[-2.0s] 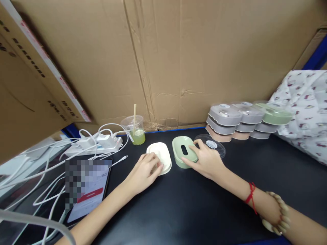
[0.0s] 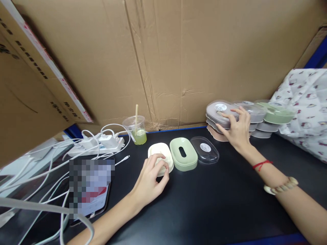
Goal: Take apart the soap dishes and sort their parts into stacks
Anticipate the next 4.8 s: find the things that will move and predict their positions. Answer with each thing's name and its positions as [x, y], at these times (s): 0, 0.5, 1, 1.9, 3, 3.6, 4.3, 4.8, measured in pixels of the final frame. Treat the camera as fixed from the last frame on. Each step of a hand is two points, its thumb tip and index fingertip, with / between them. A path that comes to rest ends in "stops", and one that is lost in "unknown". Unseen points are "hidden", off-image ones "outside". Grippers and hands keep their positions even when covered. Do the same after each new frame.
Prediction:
lilac-grey soap dish shell: [222, 114] [168, 164] [164, 176] [172, 181] [181, 159] [177, 157] [179, 148] [180, 147]
clear soap dish lid: [222, 109] [168, 152] [192, 134] [205, 148] stops
cream soap dish tray: hidden [166, 160] [164, 170] [153, 180] [151, 157] [153, 161] [155, 162] [157, 156]
left hand: [164, 169]/[168, 172] [171, 181]/[169, 157] [152, 175]/[167, 174] [166, 187]/[174, 161] [144, 151]/[143, 145] [149, 155]/[144, 147] [158, 162]/[157, 148] [163, 172]/[164, 156]
right hand: [217, 121]/[220, 115] [181, 173]/[188, 156] [197, 140]/[188, 134] [179, 228]/[169, 163] [179, 181]/[179, 165] [179, 174]/[175, 167] [183, 162]/[179, 155] [184, 162]/[180, 152]

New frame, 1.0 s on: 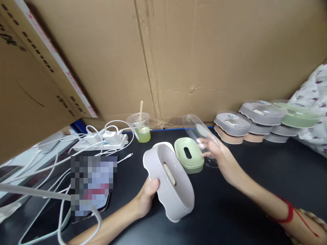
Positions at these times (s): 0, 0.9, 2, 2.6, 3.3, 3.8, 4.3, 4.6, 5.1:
lilac-grey soap dish shell: [169, 181] [178, 187] [186, 161] [183, 159] [185, 148] [185, 147] [186, 150] stops
clear soap dish lid: [201, 135] [213, 150] stops
cream soap dish tray: [170, 175] [157, 188] [155, 157] [157, 162] [159, 162] [161, 157] [153, 154] stops
left hand: [157, 179]/[172, 177] [173, 197]/[180, 164] [148, 150]/[146, 144] [153, 154]/[147, 146] [162, 162]/[161, 147] [167, 173]/[168, 156] [169, 172]/[167, 161] [169, 173]/[166, 161] [166, 171]/[165, 161]
right hand: [207, 143]/[196, 134] [185, 240]/[174, 166] [184, 184]/[184, 168] [185, 179]/[180, 170] [189, 164]/[184, 156] [190, 164]/[185, 154] [183, 169]/[181, 158] [180, 171]/[178, 155] [180, 174]/[178, 157]

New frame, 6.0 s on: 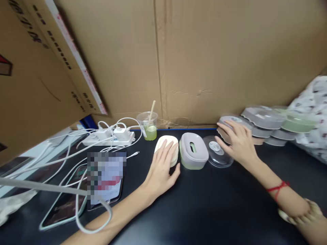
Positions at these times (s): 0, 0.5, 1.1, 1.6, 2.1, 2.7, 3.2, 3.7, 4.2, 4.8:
lilac-grey soap dish shell: [194, 150] [194, 150] [192, 148] [191, 146] [192, 148] [192, 148] [193, 147] [189, 148] [197, 143] [197, 143]
lilac-grey soap dish shell: [234, 126] [234, 128] [234, 128] [234, 128] [234, 129] [232, 129] [236, 129] [233, 123] [184, 165] [170, 157]
clear soap dish lid: [235, 121] [235, 124] [235, 123] [234, 123] [234, 124] [232, 124] [237, 125] [235, 119] [193, 155] [216, 148]
cream soap dish tray: hidden hidden hidden hidden hidden hidden hidden hidden [185, 161] [173, 153]
left hand: [176, 162]/[178, 146] [183, 166]/[195, 156] [177, 161]/[191, 158] [180, 158]/[190, 156] [182, 158]/[191, 157] [183, 162]/[192, 160] [189, 161]/[194, 158] [188, 165]/[192, 156] [194, 173]/[191, 154] [170, 157]/[173, 147]
right hand: [218, 136]/[217, 126] [230, 133]/[236, 123] [227, 134]/[236, 122] [227, 132]/[235, 122] [228, 132]/[235, 123] [225, 135]/[232, 123] [227, 132]/[236, 123] [227, 126]/[237, 118] [203, 188]/[194, 150] [213, 156]/[215, 141]

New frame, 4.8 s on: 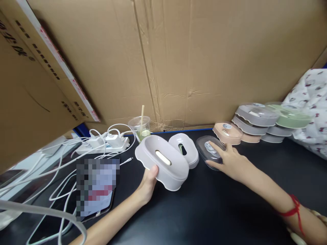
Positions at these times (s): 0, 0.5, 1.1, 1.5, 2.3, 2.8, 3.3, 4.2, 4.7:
lilac-grey soap dish shell: [162, 162] [177, 177] [185, 144] [185, 136] [190, 134] stops
clear soap dish lid: [211, 149] [216, 150] [216, 150] [216, 150] [213, 137] [217, 138] [217, 138] hidden hidden
cream soap dish tray: [163, 158] [168, 185] [160, 154] [164, 148] [167, 140] [167, 140] [167, 140] hidden hidden
lilac-grey soap dish shell: [257, 116] [257, 116] [257, 116] [257, 116] [257, 116] [256, 115] [239, 120] [175, 148] [194, 119]
clear soap dish lid: [258, 110] [258, 110] [258, 110] [258, 110] [258, 110] [256, 110] [239, 112] [216, 141] [216, 139]
left hand: [155, 164]/[164, 151] [178, 199]/[183, 167] [154, 151]/[151, 141] [152, 146]/[153, 137] [207, 162]/[209, 156] [191, 153]/[199, 154] [200, 152]/[194, 135] [156, 136]/[175, 137] [148, 136]/[169, 132]
right hand: [207, 158]/[209, 142] [192, 217]/[173, 170] [177, 160]/[181, 143] [180, 152]/[185, 134] [212, 141]/[214, 127] [254, 116]/[257, 107] [247, 132]/[240, 111] [200, 139]/[196, 126] [198, 128]/[185, 125]

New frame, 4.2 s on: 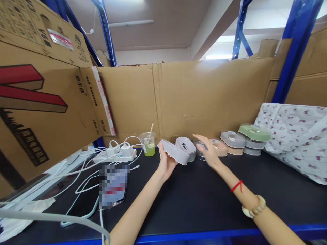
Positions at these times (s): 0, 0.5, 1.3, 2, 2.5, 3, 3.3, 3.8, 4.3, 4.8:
lilac-grey soap dish shell: [174, 152] [186, 131] [186, 143] stops
lilac-grey soap dish shell: [232, 142] [232, 142] [232, 142] [230, 139] [230, 139] [199, 126] [173, 142] [167, 143] [170, 144] [190, 133]
clear soap dish lid: [233, 137] [233, 137] [233, 137] [230, 135] [231, 135] [202, 120] [178, 135] [202, 140] [204, 143] [204, 143]
left hand: [161, 144]/[174, 144] [155, 144]/[170, 140] [164, 148]/[160, 140] [172, 161]/[167, 150] [172, 156]/[166, 149] [186, 145]/[182, 138] [179, 141]/[180, 140] [165, 138]/[171, 138] [162, 141]/[173, 140] [169, 136]/[177, 139]
right hand: [191, 145]/[188, 138] [187, 135]/[181, 136] [219, 137]/[221, 130] [227, 142]/[230, 136] [226, 142]/[230, 136] [208, 132]/[211, 126] [183, 150]/[182, 136] [199, 142]/[203, 135] [191, 139]/[191, 132] [195, 138]/[184, 134]

